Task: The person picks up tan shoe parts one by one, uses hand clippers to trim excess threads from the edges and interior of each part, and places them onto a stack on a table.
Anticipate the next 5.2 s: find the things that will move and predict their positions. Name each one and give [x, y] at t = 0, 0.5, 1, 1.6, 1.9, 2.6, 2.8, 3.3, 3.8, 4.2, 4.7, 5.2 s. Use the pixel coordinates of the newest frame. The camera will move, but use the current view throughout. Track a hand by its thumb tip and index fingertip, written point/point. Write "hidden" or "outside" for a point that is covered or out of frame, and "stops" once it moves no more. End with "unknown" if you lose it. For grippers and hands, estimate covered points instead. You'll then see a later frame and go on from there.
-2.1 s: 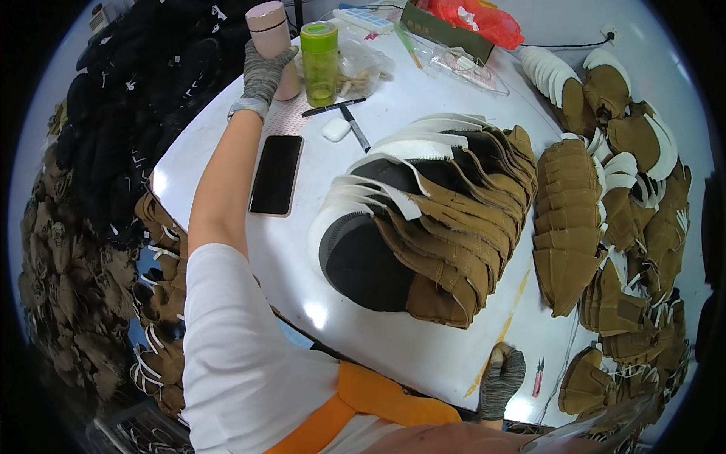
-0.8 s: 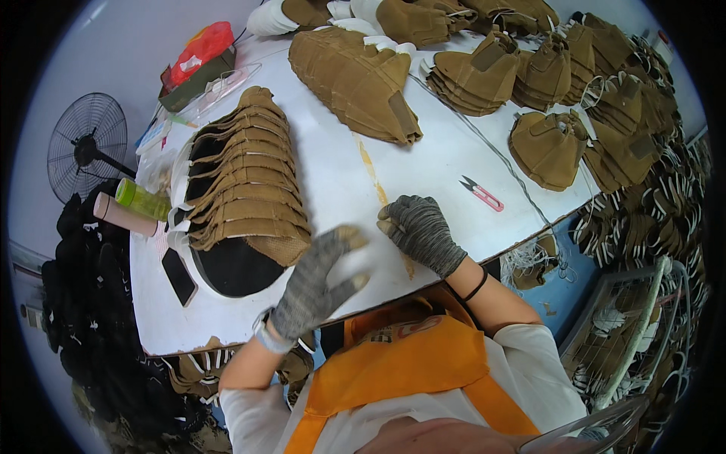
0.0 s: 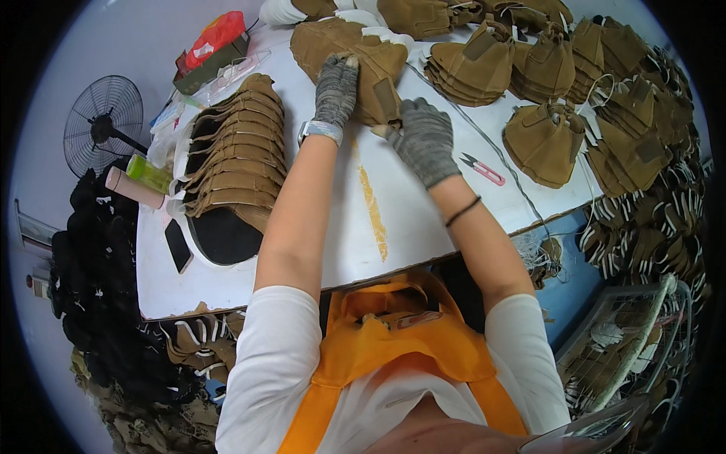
pink thread clippers: [484, 170] [484, 170] [484, 170] [484, 170] [484, 170] [484, 170] [484, 170] [484, 170] [484, 170] [484, 170] [484, 170] [470, 169]
tan shoe upper with white toe: [377, 89] [408, 119] [393, 149] [411, 149] [415, 150] [394, 149] [386, 143] [366, 156] [375, 162] [357, 156] [341, 161] [331, 167]
left hand: [351, 60]/[350, 58] [369, 67]/[360, 59] [393, 179]/[411, 172] [436, 197]/[424, 154] [417, 193]/[414, 156] [403, 219]/[399, 188] [392, 218]/[400, 182] [395, 205]/[388, 178] [410, 214]/[408, 199] [382, 198]/[380, 183] [369, 211]/[359, 187] [351, 209]/[332, 178]
right hand: [385, 123]/[402, 115] [416, 166]/[431, 168] [445, 202]/[451, 188] [461, 199]/[465, 186] [467, 204]/[471, 205] [491, 188]/[488, 161] [482, 200]/[483, 171] [468, 204]/[475, 189] [452, 201]/[451, 189] [502, 190]/[508, 174] [486, 165]/[492, 153] [469, 171]/[477, 168]

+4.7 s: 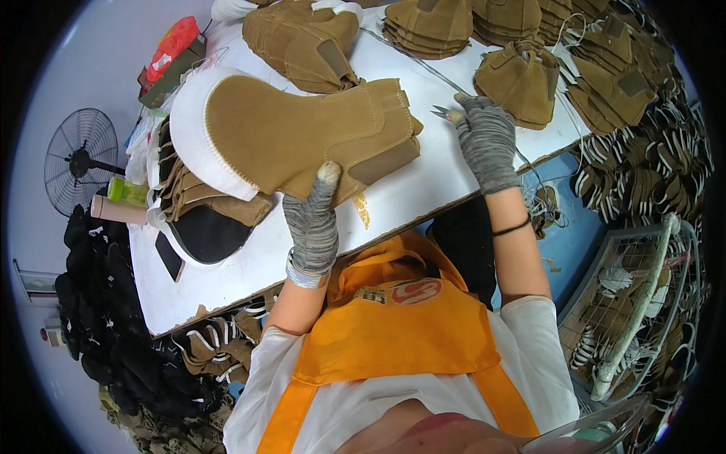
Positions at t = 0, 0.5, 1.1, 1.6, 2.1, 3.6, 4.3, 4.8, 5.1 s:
pink thread clippers: [451, 116] [442, 122] [445, 131] [402, 157] [407, 156] [411, 202] [422, 197] [434, 174] [443, 158]
tan shoe upper with white toe: [297, 134] [289, 143] [308, 145] [317, 148] [322, 150] [340, 139] [337, 138] [323, 141] [323, 154]
left hand: [335, 179]/[322, 158] [316, 180]/[294, 154] [339, 180]/[331, 161] [347, 183]/[341, 165] [347, 183]/[344, 163] [281, 146]/[315, 132] [282, 149]/[318, 134] [312, 148]/[304, 129] [310, 161]/[305, 139]
right hand: [457, 114]/[461, 101] [442, 124]/[450, 120] [438, 136]/[441, 112] [406, 171]/[393, 140] [412, 164]/[401, 143] [395, 205]/[391, 184] [393, 199]/[402, 165] [375, 230]/[384, 203] [436, 157]/[424, 150]

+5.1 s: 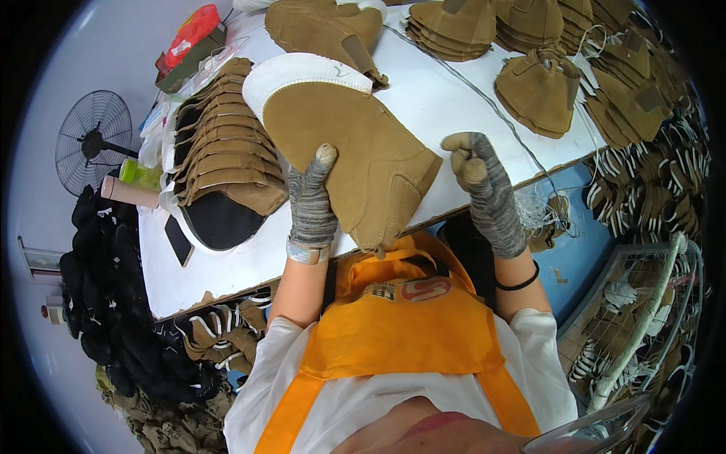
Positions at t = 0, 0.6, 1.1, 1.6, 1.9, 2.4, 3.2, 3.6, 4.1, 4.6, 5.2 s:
pink thread clippers: [468, 159] [475, 142] [450, 151] [439, 150] [489, 144] [455, 154] [487, 133] [442, 170] [460, 152] [389, 72] [495, 37]
tan shoe upper with white toe: [346, 145] [373, 132] [367, 120] [353, 124] [368, 131] [358, 122] [383, 126] [370, 134] [358, 166] [368, 174] [368, 174]
tan shoe upper with white toe: [346, 40] [346, 40] [346, 40] [346, 40] [346, 40] [346, 40] [346, 40] [346, 40] [346, 40] [345, 48] [418, 41]
left hand: [333, 151]/[328, 130] [306, 135]/[349, 122] [290, 160]/[339, 124] [275, 157]/[318, 119] [306, 162]/[338, 132] [317, 170]/[341, 131] [360, 170]/[369, 138] [325, 180]/[313, 159] [341, 202]/[329, 153] [346, 194]/[335, 165] [337, 186]/[317, 136]
right hand: [459, 158]/[448, 150] [460, 138]/[445, 138] [448, 132]/[432, 135] [433, 140]/[421, 149] [456, 133]/[449, 117] [406, 188]/[427, 140] [438, 155]/[456, 123] [406, 189]/[419, 149] [442, 148]/[420, 158] [383, 81]/[378, 53] [472, 35]/[478, 40]

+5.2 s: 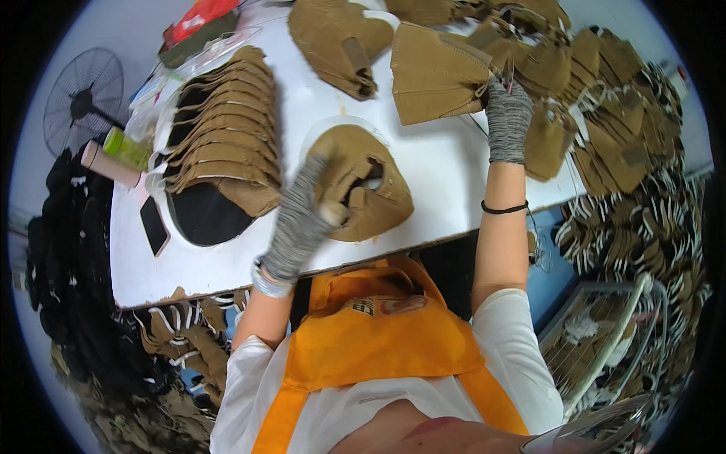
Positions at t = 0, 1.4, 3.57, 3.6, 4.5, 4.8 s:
pink thread clippers: [508, 82] hidden [462, 166] [454, 165] [515, 141] [527, 143]
tan shoe upper with white toe: [440, 73] [474, 70] [485, 114] [484, 114] [481, 107] [479, 95]
left hand: [352, 202]/[332, 147] [434, 61]/[443, 55] [463, 81]/[457, 93] [463, 81]/[457, 93] [452, 102]/[445, 88] [431, 66]/[442, 70]
right hand: [489, 77]/[491, 81] [517, 132]/[505, 120] [461, 167]/[469, 156] [454, 172]/[462, 160] [491, 128]/[504, 121] [534, 150]/[535, 139]

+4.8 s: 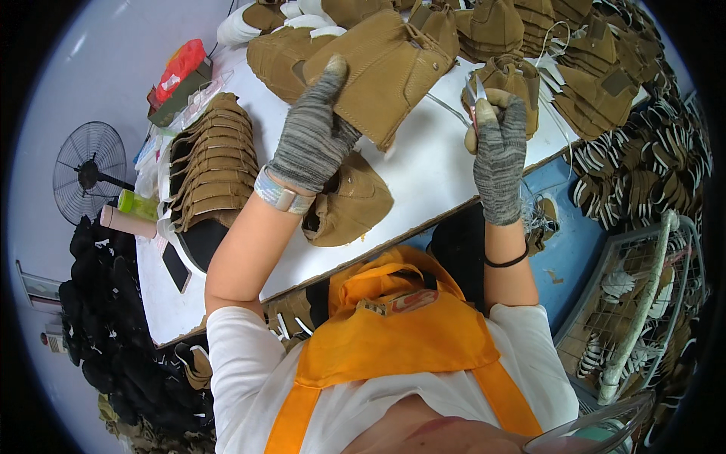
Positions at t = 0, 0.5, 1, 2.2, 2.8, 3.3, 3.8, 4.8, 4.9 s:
pink thread clippers: [473, 102] [501, 139] [464, 154] [461, 158] [438, 182] [443, 183] [435, 175] [428, 182] [454, 166]
tan shoe upper with white toe: [380, 75] [385, 87] [388, 93] [407, 98] [407, 98] [416, 93] [416, 84] [424, 88] [424, 89]
left hand: [340, 67]/[362, 65] [383, 120]/[382, 85] [381, 111]/[390, 93] [383, 95]/[397, 82] [378, 91]/[394, 78] [383, 83]/[399, 74] [387, 78]/[401, 66] [398, 88]/[406, 71] [398, 87]/[407, 69]
right hand: [480, 106]/[482, 95] [481, 127]/[482, 100] [433, 144]/[433, 137] [427, 153]/[432, 142] [426, 164]/[422, 167] [424, 163]/[421, 158] [421, 159]/[420, 150] [422, 163]/[413, 149] [437, 158]/[431, 144]

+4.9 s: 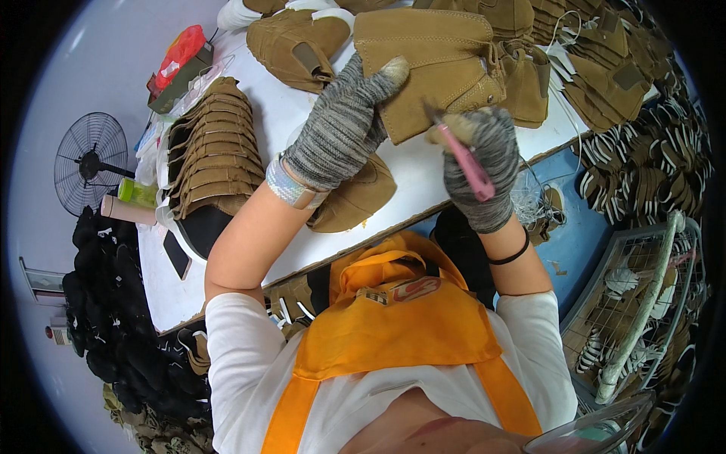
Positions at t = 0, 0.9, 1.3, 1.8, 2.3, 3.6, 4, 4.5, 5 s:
pink thread clippers: [459, 152] [534, 122] [581, 152] [475, 126] [430, 139] [462, 100] [548, 112] [510, 105] [524, 136]
tan shoe upper with white toe: [429, 70] [423, 67] [423, 61] [384, 35] [341, 22] [399, 55] [405, 60] [416, 73] [440, 106]
left hand: [400, 67]/[411, 49] [400, 66]/[409, 44] [386, 57]/[409, 52] [320, 45]/[365, 31] [280, 53]/[317, 19] [353, 83]/[385, 67] [345, 81]/[382, 66] [355, 86]/[404, 77] [402, 111]/[430, 110]
right hand: [442, 143]/[436, 129] [513, 112]/[515, 97] [567, 130]/[554, 106] [463, 118]/[465, 111] [440, 138]/[435, 125] [468, 91]/[466, 76] [527, 90]/[526, 73] [470, 95]/[491, 74] [497, 119]/[505, 108]

